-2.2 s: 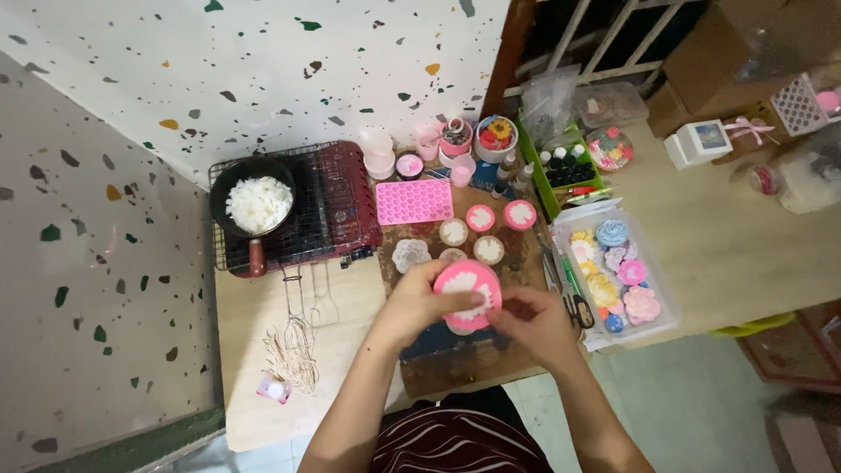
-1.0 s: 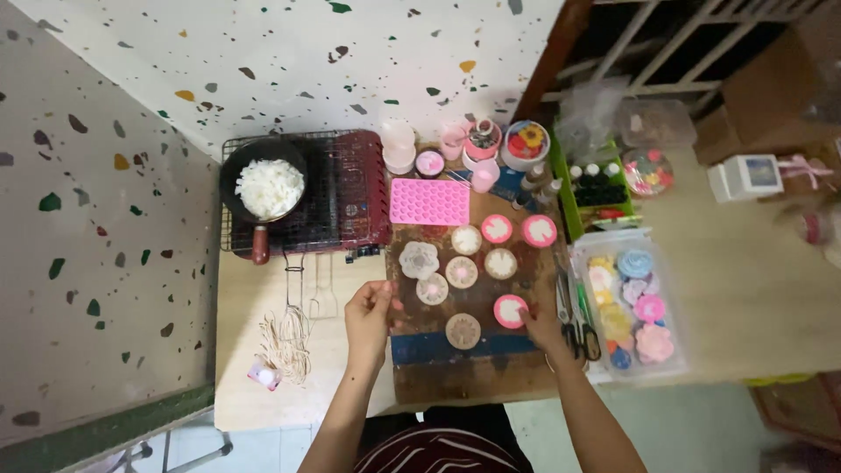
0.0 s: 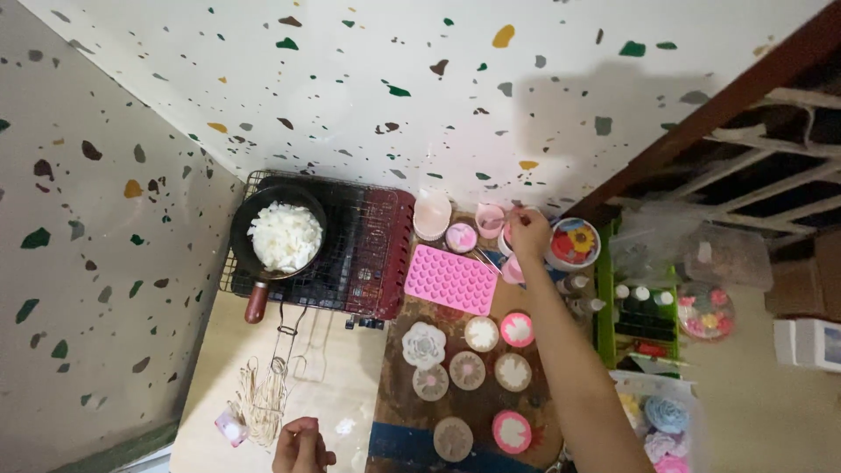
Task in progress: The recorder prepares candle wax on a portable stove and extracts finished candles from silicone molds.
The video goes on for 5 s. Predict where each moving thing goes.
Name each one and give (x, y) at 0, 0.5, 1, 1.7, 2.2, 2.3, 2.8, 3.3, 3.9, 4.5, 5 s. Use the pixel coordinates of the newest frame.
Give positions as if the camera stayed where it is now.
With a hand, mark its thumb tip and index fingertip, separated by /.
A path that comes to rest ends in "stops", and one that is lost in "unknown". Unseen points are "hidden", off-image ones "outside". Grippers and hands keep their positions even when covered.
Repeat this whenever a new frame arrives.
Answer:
translucent pink cup: (490, 219) (497, 236) (498, 364) (494, 220) stops
small metal spoon: (506, 214) (520, 233) (530, 367) (587, 378) (535, 296) (464, 278) (269, 236) (288, 239) (256, 235) (265, 239) (290, 254)
left hand: (312, 422)/(314, 423) (393, 376)/(389, 363) (502, 376)/(495, 340) (507, 227)/(483, 205) (485, 266)/(464, 239) (442, 303)/(423, 280) (254, 320)/(244, 313) (256, 316)/(251, 306) (256, 322)/(255, 312) (269, 318)/(261, 309) (267, 319)/(261, 312)
right hand: (509, 215)/(512, 213) (542, 224)/(537, 243) (559, 372)/(555, 363) (647, 394)/(634, 391) (586, 302)/(579, 298) (521, 276)/(514, 267) (285, 252)/(276, 244) (304, 249)/(294, 241) (278, 245)/(262, 235) (285, 252)/(270, 240) (310, 267)/(296, 252)

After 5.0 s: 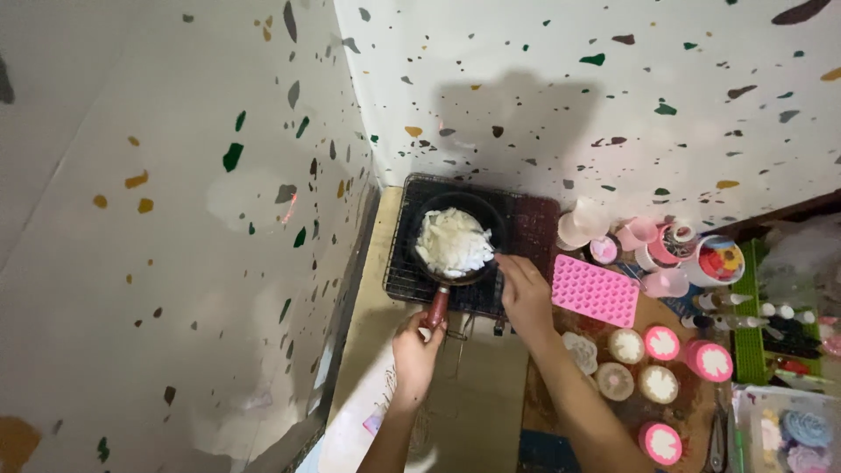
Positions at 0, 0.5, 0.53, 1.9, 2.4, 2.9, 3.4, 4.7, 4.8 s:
round pink silicone mold: (661, 443) (661, 443) (661, 443) (706, 470) outside outside outside outside outside
white daisy candle: (662, 443) hidden hidden (708, 472) outside outside outside outside outside
small metal spoon: (489, 259) (600, 226) (600, 228) hidden hidden hidden hidden hidden hidden
left hand: (443, 321)/(431, 314) (435, 349)/(423, 331) (436, 353)/(425, 334) outside/(748, 468) outside outside outside outside outside
right hand: (509, 272)/(499, 257) (621, 232)/(620, 227) (617, 232)/(618, 224) outside/(780, 472) outside outside outside outside outside

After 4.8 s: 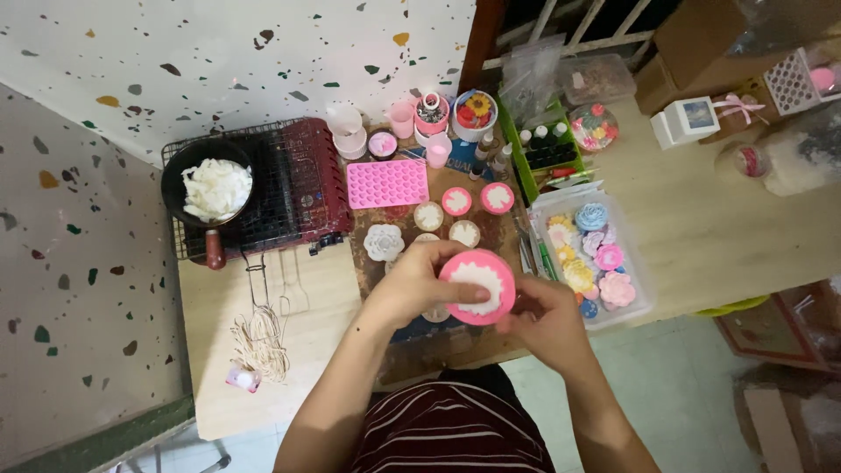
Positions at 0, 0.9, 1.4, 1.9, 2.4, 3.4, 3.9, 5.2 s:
round pink silicone mold: (477, 286) (480, 278) (486, 300) (450, 260) (466, 255) (467, 277) stops
white daisy candle: (476, 288) (479, 282) (488, 304) (450, 263) (468, 260) (476, 282) stops
left hand: (484, 297)/(485, 269) (465, 270)/(470, 259) (463, 271)/(477, 269) (418, 243)/(433, 240) (439, 244)/(447, 239) (443, 257)/(460, 250) (441, 257)/(458, 258) (455, 267)/(456, 253)
right hand: (495, 317)/(495, 292) (508, 289)/(502, 278) (522, 272)/(493, 271) (669, 239)/(551, 199) (483, 289)/(496, 273) (454, 314)/(473, 249) (451, 317)/(472, 248) (447, 307)/(470, 257)

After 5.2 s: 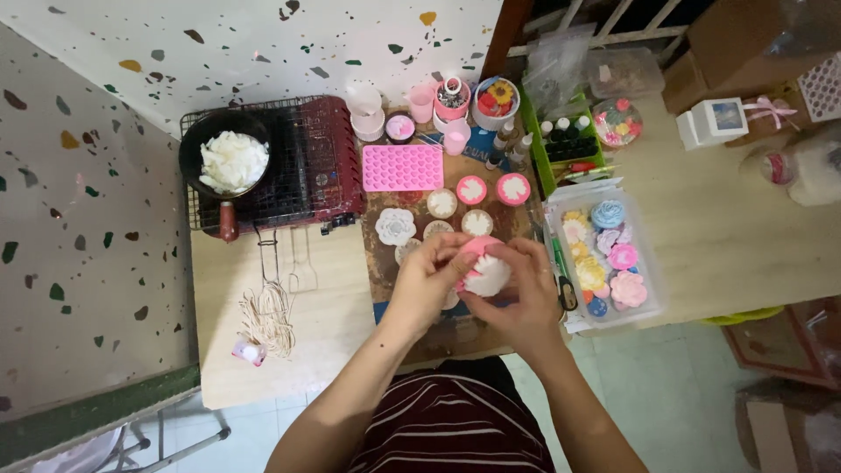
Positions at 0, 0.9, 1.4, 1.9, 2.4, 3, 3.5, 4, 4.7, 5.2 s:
round pink silicone mold: (481, 263) (485, 279) (466, 255) (480, 260) (476, 267) (492, 271) (484, 275) (492, 274) (431, 262) (410, 271)
white daisy candle: (488, 275) (502, 295) (560, 248) (523, 252) (587, 254) (694, 194) hidden hidden (578, 258) (581, 256)
left hand: (473, 257)/(474, 244) (469, 276)/(482, 245) (439, 249)/(442, 237) (437, 259)/(440, 250) (428, 270)/(431, 264) (444, 273)/(447, 267) (442, 273)/(444, 268) (450, 274)/(453, 269) (396, 273)/(398, 264) (387, 284)/(389, 278)
right hand: (463, 296)/(489, 247) (477, 314)/(505, 265) (600, 261)/(551, 227) (544, 256)/(524, 247) (592, 257)/(589, 261) (688, 222)/(689, 207) (694, 378)/(700, 356) (717, 410)/(717, 395) (588, 262)/(594, 259) (532, 263)/(528, 264)

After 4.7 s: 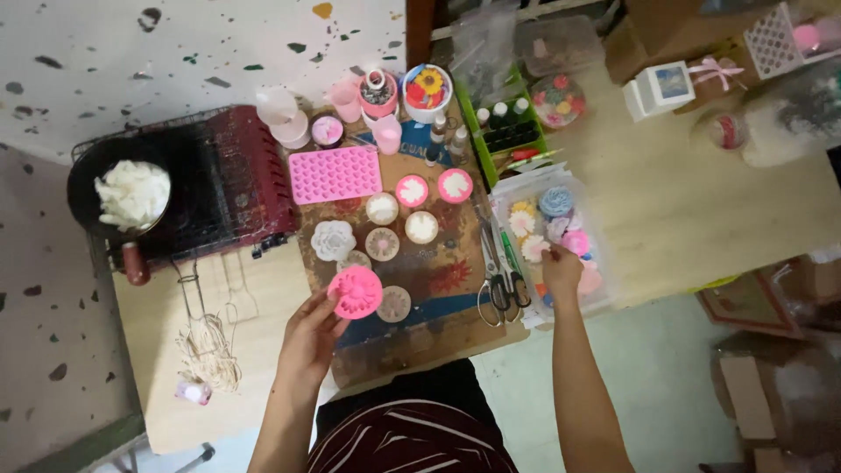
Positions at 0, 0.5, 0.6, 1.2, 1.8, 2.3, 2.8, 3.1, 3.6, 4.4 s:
round pink silicone mold: (355, 292) (344, 296) (365, 298) (420, 278) (428, 278) (428, 278) (428, 278) (428, 278) (428, 278) hidden
round cream silicone mold: (422, 227) (422, 227) (422, 227) (422, 227) (422, 227) (422, 227) (422, 227) (405, 263) (379, 318) (376, 321)
white daisy candle: (422, 226) (422, 226) (422, 226) (422, 226) (422, 226) (422, 226) (423, 227) (403, 262) (375, 314) (377, 323)
left hand: (330, 298)/(335, 286) (330, 305)/(335, 296) (351, 304)/(355, 296) (369, 281)/(386, 278) (317, 330)/(334, 323) (338, 308)/(355, 306) (335, 331)/(346, 327) (360, 291)/(382, 295) (395, 327)/(392, 296) (380, 315)/(387, 296)
right hand: (545, 250)/(552, 246) (483, 263)/(481, 264) (433, 289)/(424, 285) (437, 281)/(440, 274) (399, 315)/(405, 297) (405, 299)/(407, 288) (422, 246)/(437, 218) (402, 278)/(418, 253) (415, 311)/(415, 305) (412, 327)/(410, 308)

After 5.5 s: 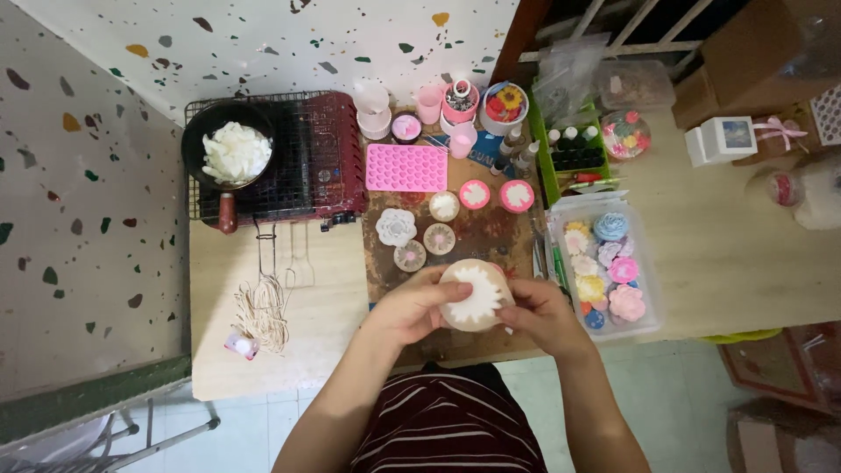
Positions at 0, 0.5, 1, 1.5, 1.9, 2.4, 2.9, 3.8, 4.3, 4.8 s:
round cream silicone mold: (473, 294) (477, 294) (485, 281) (480, 297) (486, 274) (483, 285) (492, 277) (495, 266) (500, 266) (478, 265)
white daisy candle: (472, 296) (477, 297) (485, 282) (480, 300) (486, 275) (483, 287) (492, 281) (496, 273) (514, 277) (584, 259)
left hand: (466, 286)/(484, 273) (475, 278)/(482, 275) (471, 264)/(486, 265) (475, 271)/(487, 274) (471, 255)/(484, 259) (476, 259)/(487, 267) (469, 261)/(481, 256) (471, 263)/(479, 263) (473, 267)/(484, 264) (457, 261)/(464, 260)
right hand: (501, 312)/(490, 299) (500, 310)/(499, 301) (510, 297)/(501, 285) (504, 316)/(499, 309) (504, 297)/(500, 290) (494, 320)/(494, 302) (493, 316)/(498, 290) (494, 290)/(525, 256) (489, 291)/(526, 254) (612, 261)/(573, 237)

